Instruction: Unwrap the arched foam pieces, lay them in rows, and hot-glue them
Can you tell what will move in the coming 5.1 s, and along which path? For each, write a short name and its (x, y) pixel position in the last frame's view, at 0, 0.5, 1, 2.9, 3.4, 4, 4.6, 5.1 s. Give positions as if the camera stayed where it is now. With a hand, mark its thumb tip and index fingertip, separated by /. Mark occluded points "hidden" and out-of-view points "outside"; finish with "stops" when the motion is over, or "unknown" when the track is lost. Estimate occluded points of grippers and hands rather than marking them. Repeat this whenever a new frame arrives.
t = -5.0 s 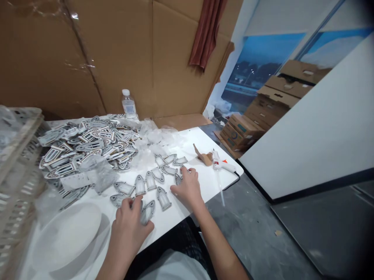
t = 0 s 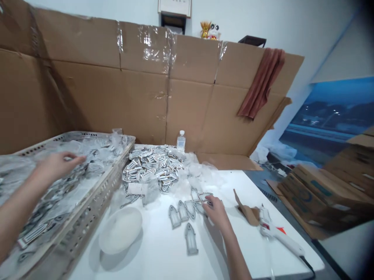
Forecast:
stack of arched foam pieces: (175, 217) (175, 217) (175, 217) (175, 217) (175, 217) (179, 210) (181, 214) (180, 216)
stack of arched foam pieces: hidden hidden hidden hidden (190, 190) (201, 188) (194, 192) (202, 199)
right hand: (204, 201)/(205, 198) (197, 214)/(204, 193) (203, 217)/(203, 197) (70, 185)/(71, 174) (191, 187)/(191, 184) (199, 188)/(203, 183) (189, 196)/(198, 184) (201, 205)/(205, 190)

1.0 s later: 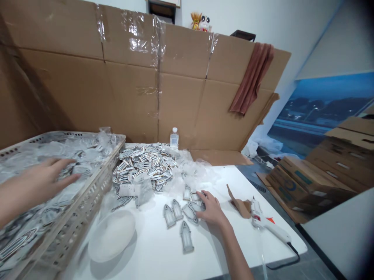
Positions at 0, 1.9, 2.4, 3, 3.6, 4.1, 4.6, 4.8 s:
stack of arched foam pieces: (169, 216) (169, 216) (169, 216) (174, 208) (175, 212) (175, 214) (172, 220) (172, 227)
stack of arched foam pieces: hidden hidden (185, 188) (195, 184) (188, 189) (196, 195) (199, 198) (200, 204)
right hand: (198, 213)/(197, 193) (50, 191)/(52, 179) (185, 185)/(184, 182) (193, 185)/(197, 180) (184, 194)/(192, 181) (196, 202)/(199, 186) (195, 199)/(196, 196) (197, 200)/(195, 196)

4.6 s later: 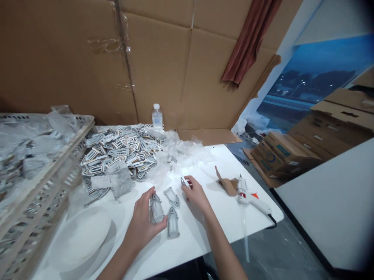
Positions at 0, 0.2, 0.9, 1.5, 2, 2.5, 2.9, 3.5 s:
stack of arched foam pieces: (155, 209) (155, 218) (153, 227) (157, 232) (163, 232) (159, 232) (149, 236) outside
stack of arched foam pieces: (185, 183) (186, 190) (183, 194) (189, 188) (178, 193) (186, 196) (176, 214) (161, 208)
gray arched foam piece: (173, 223) (173, 223) (173, 223) (173, 223) (173, 223) (173, 223) (167, 224) (157, 218)
gray arched foam piece: (172, 197) (172, 197) (172, 197) (172, 197) (171, 196) (179, 202) (171, 220) (157, 214)
left hand: (163, 213)/(155, 190) (162, 222)/(152, 195) (160, 234)/(146, 200) (161, 241)/(159, 205) (162, 242)/(170, 209) (162, 240)/(163, 208) (155, 243)/(151, 211) outside
right hand: (181, 184)/(182, 180) (182, 186)/(181, 182) (190, 181)/(178, 181) (178, 192)/(186, 192) (171, 202)/(176, 197) (181, 201)/(184, 204) (168, 221)/(170, 223) (146, 216)/(154, 218)

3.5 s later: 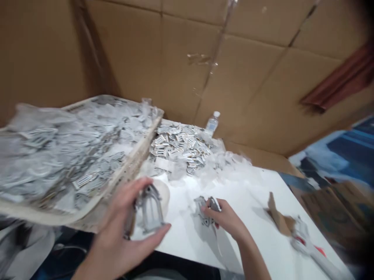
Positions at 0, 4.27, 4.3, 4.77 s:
left hand: (160, 218)/(145, 179) (159, 188)/(159, 176) (160, 186)/(159, 175) (156, 168)/(154, 162)

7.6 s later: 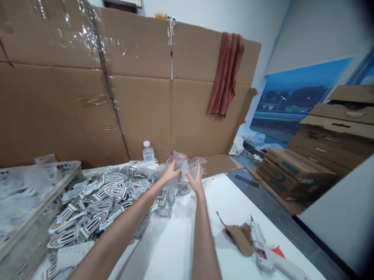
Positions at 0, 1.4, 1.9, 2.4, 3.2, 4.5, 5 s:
white bowl: outside outside outside outside (179, 221) (174, 224) (174, 224)
white paper label: (75, 254) (75, 254) (75, 254) (75, 254) (81, 251) (96, 247) (174, 161)
crumpled clear plastic wrappers: (183, 168) (173, 174) stops
left hand: (184, 171)/(181, 166) (82, 232)/(91, 209) unknown
right hand: (187, 172)/(191, 168) (160, 160)/(169, 150) outside outside (187, 228)/(188, 227) (82, 276)/(93, 279) (150, 179)/(153, 177)

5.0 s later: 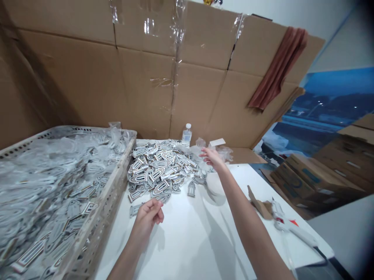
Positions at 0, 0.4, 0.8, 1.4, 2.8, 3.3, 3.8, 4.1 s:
gray arched foam piece: (137, 209) (137, 209) (145, 209) (150, 219) (158, 216) stops
gray arched foam piece: (163, 198) (163, 198) (161, 199) (165, 211) (172, 212) stops
left hand: (161, 200)/(163, 198) (145, 197)/(144, 193) (147, 207)/(138, 195) (151, 217)/(145, 204) (154, 223)/(154, 208) (155, 225)/(157, 210) stops
right hand: (198, 152)/(198, 151) (186, 197)/(184, 192) (160, 207)/(168, 194) (162, 224)/(164, 204) (178, 223)/(171, 216) (179, 203)/(176, 192) (183, 202)/(179, 195) (186, 198)/(183, 191)

